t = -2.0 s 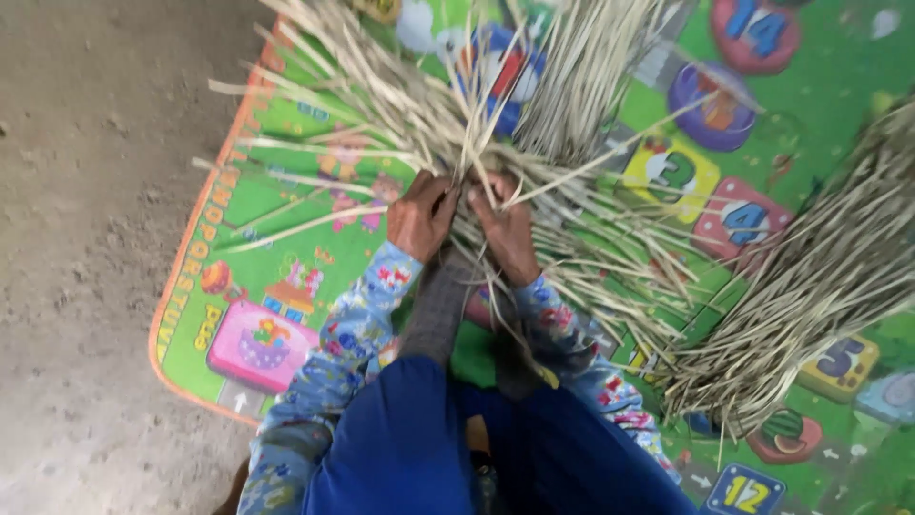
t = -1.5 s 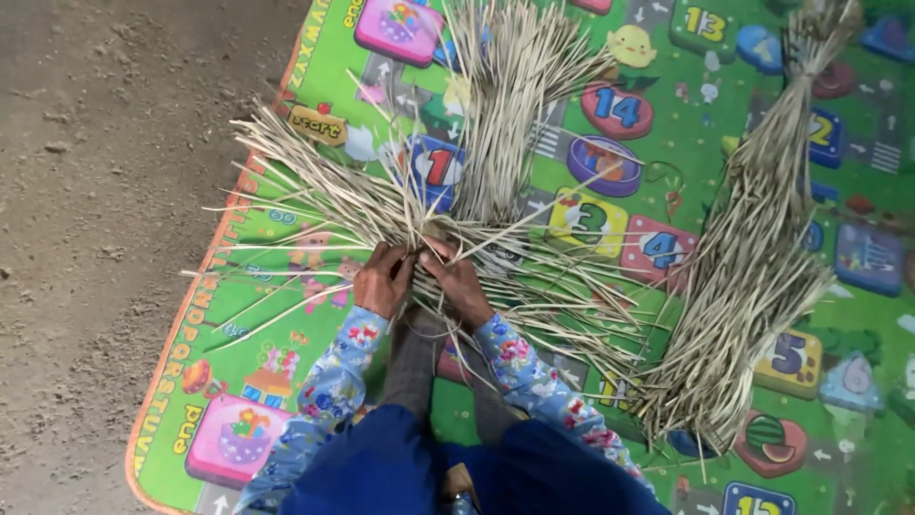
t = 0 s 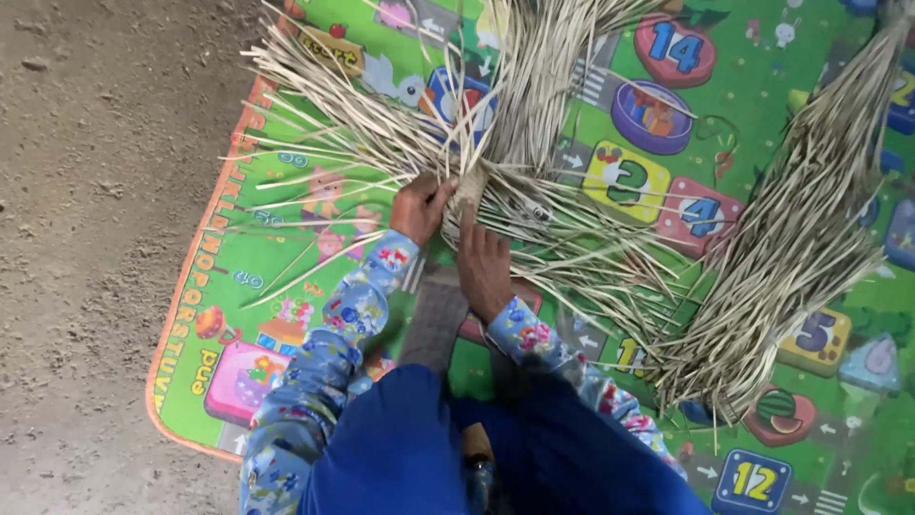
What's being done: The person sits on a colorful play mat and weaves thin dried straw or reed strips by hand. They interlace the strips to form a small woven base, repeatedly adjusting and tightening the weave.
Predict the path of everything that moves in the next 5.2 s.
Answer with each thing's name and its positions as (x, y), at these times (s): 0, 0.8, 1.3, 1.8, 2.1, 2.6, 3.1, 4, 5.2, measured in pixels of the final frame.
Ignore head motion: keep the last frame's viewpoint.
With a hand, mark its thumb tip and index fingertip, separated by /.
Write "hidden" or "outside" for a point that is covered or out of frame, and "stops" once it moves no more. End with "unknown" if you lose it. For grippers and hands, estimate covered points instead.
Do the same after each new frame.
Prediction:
small woven straw base with long loose strands: (469, 186) (463, 189) (460, 186) (461, 185) (453, 184) (445, 187) stops
left hand: (454, 185)/(436, 200) (403, 190)/(417, 211) (391, 180)/(390, 185) (437, 195)/(429, 201) (422, 192)/(397, 180) (418, 189)/(400, 193) (426, 190)/(418, 189) (431, 195)/(410, 165) (426, 188)/(416, 176)
right hand: (455, 252)/(466, 206) (469, 246)/(466, 207) (467, 241)/(457, 201) (433, 244)/(453, 197) (427, 253)/(445, 204) (422, 253)/(442, 205) (423, 262)/(443, 204) (441, 191)/(434, 182) (435, 188)/(428, 183)

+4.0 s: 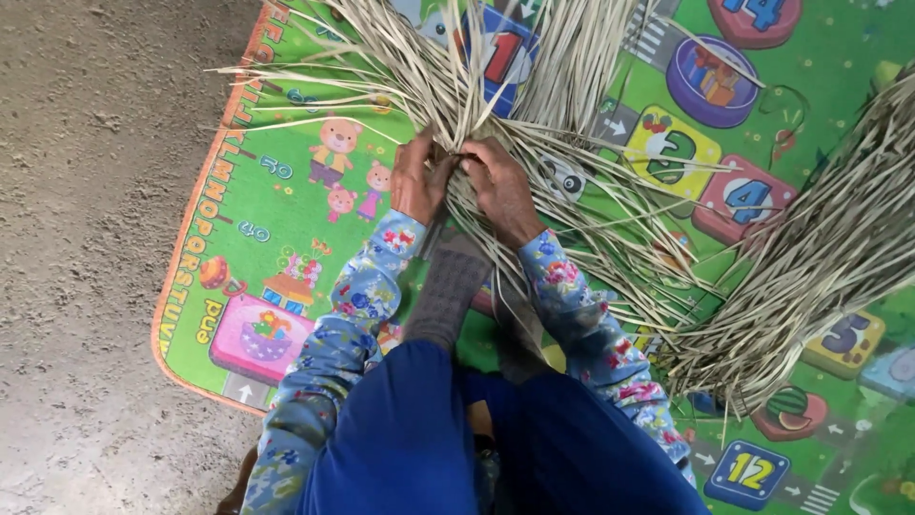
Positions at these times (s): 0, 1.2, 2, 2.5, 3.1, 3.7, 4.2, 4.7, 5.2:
left hand: (456, 158)/(435, 123) (451, 150)/(441, 136) (443, 164)/(432, 168) (429, 166)/(431, 163) (439, 172)/(437, 175) (449, 174)/(444, 176) (432, 165)/(435, 171) (432, 168)/(426, 176) (434, 166)/(430, 166)
right hand: (468, 157)/(460, 145) (461, 153)/(453, 145) (467, 149)/(456, 145) (444, 195)/(454, 193) (453, 148)/(451, 154) (450, 144)/(447, 136) (465, 173)/(462, 177) (462, 174)/(462, 171) (451, 176)/(451, 184)

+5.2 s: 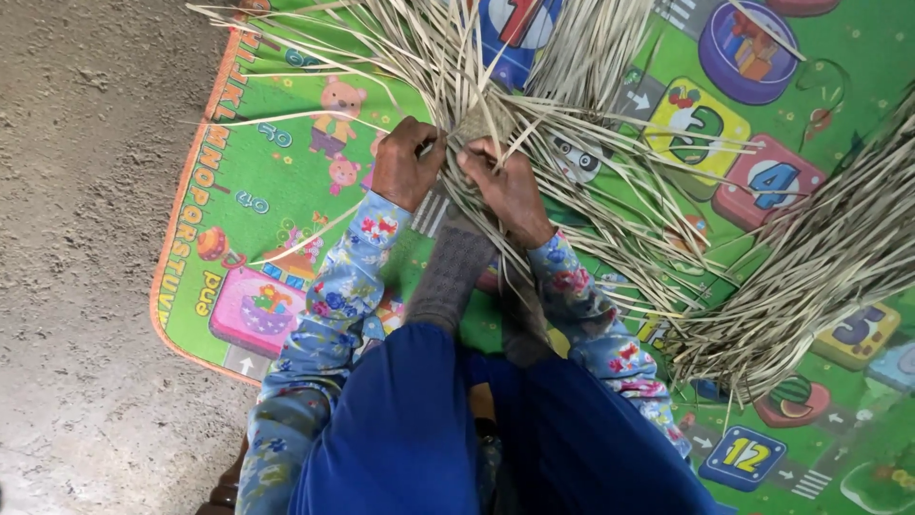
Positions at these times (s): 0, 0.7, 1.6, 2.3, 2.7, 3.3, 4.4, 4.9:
left hand: (443, 138)/(439, 138) (458, 146)/(447, 151) (446, 141)/(443, 141) (447, 137)/(441, 147) (447, 140)/(436, 148) (465, 148)/(457, 154) (458, 137)/(453, 138) (455, 137)/(431, 153)
right hand: (462, 150)/(461, 159) (459, 127)/(453, 118) (491, 142)/(481, 156) (490, 151)/(473, 172) (489, 142)/(487, 148) (473, 127)/(468, 141) (466, 146)/(464, 139) (538, 133)/(652, 86)

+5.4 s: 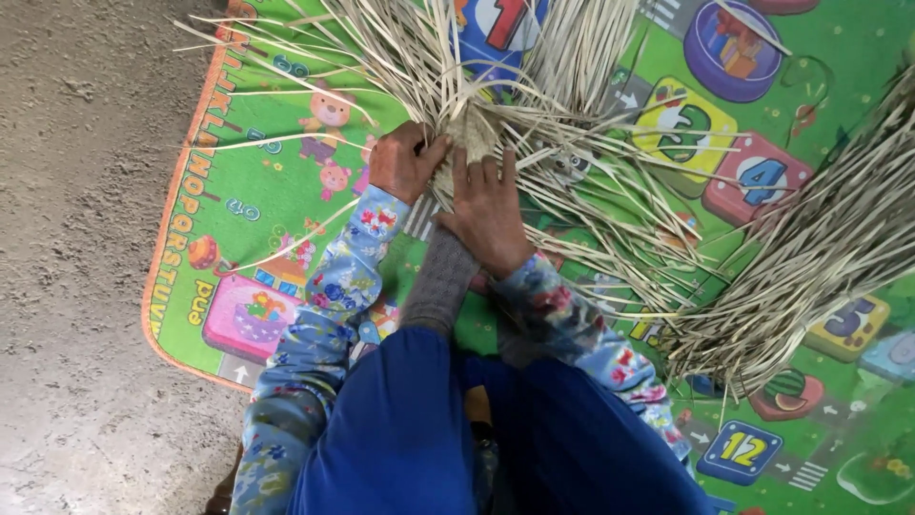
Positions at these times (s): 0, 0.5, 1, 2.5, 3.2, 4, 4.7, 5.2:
left hand: (450, 142)/(428, 147) (429, 108)/(421, 120) (402, 132)/(399, 137) (438, 141)/(420, 120) (450, 142)/(447, 134) (459, 139)/(453, 124) (463, 128)/(436, 77) (403, 133)/(370, 103)
right hand: (433, 216)/(459, 151) (464, 207)/(462, 165) (468, 203)/(461, 161) (526, 117)/(538, 81) (448, 178)/(449, 164) (473, 150)/(460, 130) (464, 134)/(463, 129) (465, 132)/(455, 124)

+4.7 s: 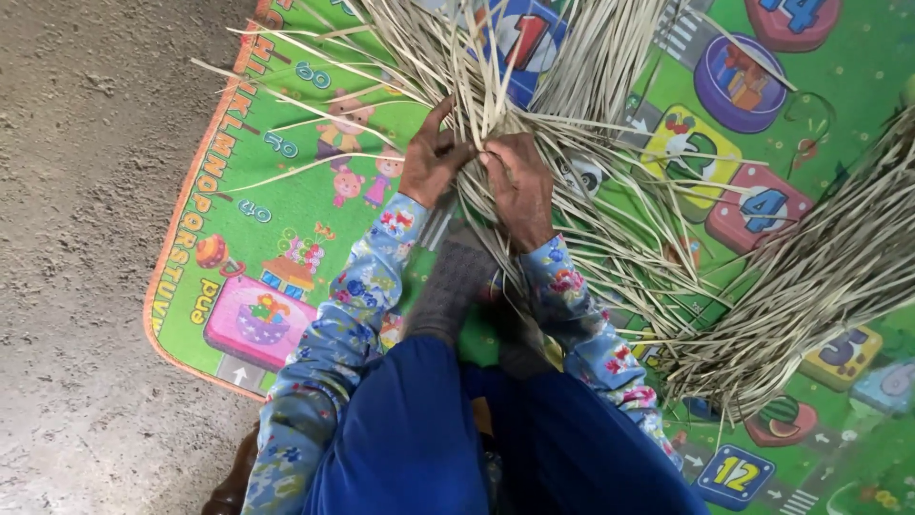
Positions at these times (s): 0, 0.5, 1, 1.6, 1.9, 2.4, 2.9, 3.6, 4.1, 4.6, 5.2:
left hand: (481, 144)/(457, 94) (424, 146)/(393, 115) (366, 157)/(378, 165) (360, 207)/(351, 212) (459, 143)/(433, 143) (445, 165)/(446, 161) (455, 168)/(457, 165) (451, 167)/(454, 167) (458, 163)/(459, 167) (463, 168)/(458, 170) (472, 174)/(470, 176)
right hand: (485, 151)/(484, 146) (486, 148)/(476, 140) (476, 144)/(475, 139) (472, 141)/(474, 142) (478, 146)/(480, 135) (488, 201)/(497, 204) (460, 146)/(452, 142) (487, 169)/(480, 178) (532, 179)/(494, 193) (467, 195)/(476, 185) (481, 190)/(477, 193)

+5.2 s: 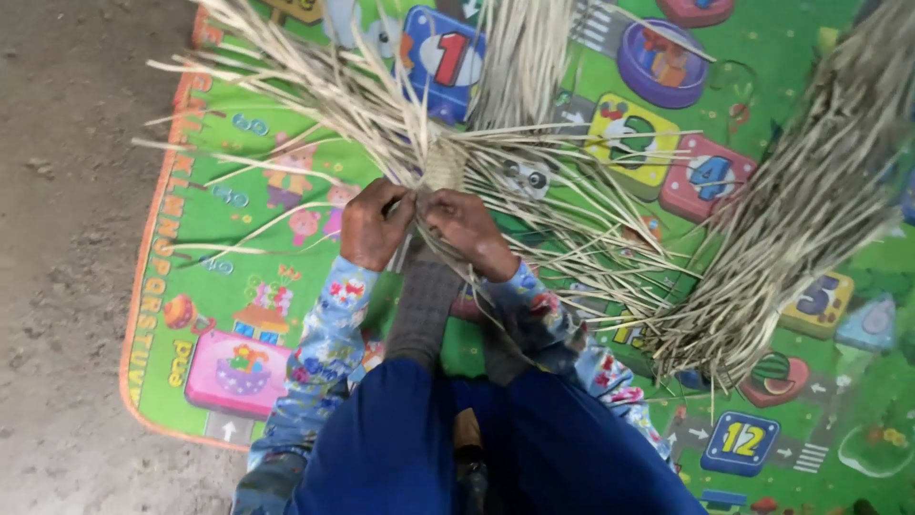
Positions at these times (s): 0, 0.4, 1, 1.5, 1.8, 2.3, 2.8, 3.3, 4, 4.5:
small woven straw base with long loose strands: (443, 169) (437, 176) (432, 173) (431, 174) (426, 177) (428, 173) stops
left hand: (413, 194)/(411, 196) (403, 188)/(403, 190) (397, 190)/(402, 192) (405, 190)/(405, 188) (406, 191)/(396, 193) (405, 193)/(400, 195) (396, 188)/(397, 193) stops
right hand: (425, 207)/(422, 210) (448, 240)/(451, 248) (417, 206)/(431, 218) (414, 187)/(412, 192) (398, 177)/(402, 175) (404, 170)/(400, 162) (422, 192)/(418, 195) (421, 184)/(423, 189) (418, 190)/(418, 198) (426, 193)/(424, 194)

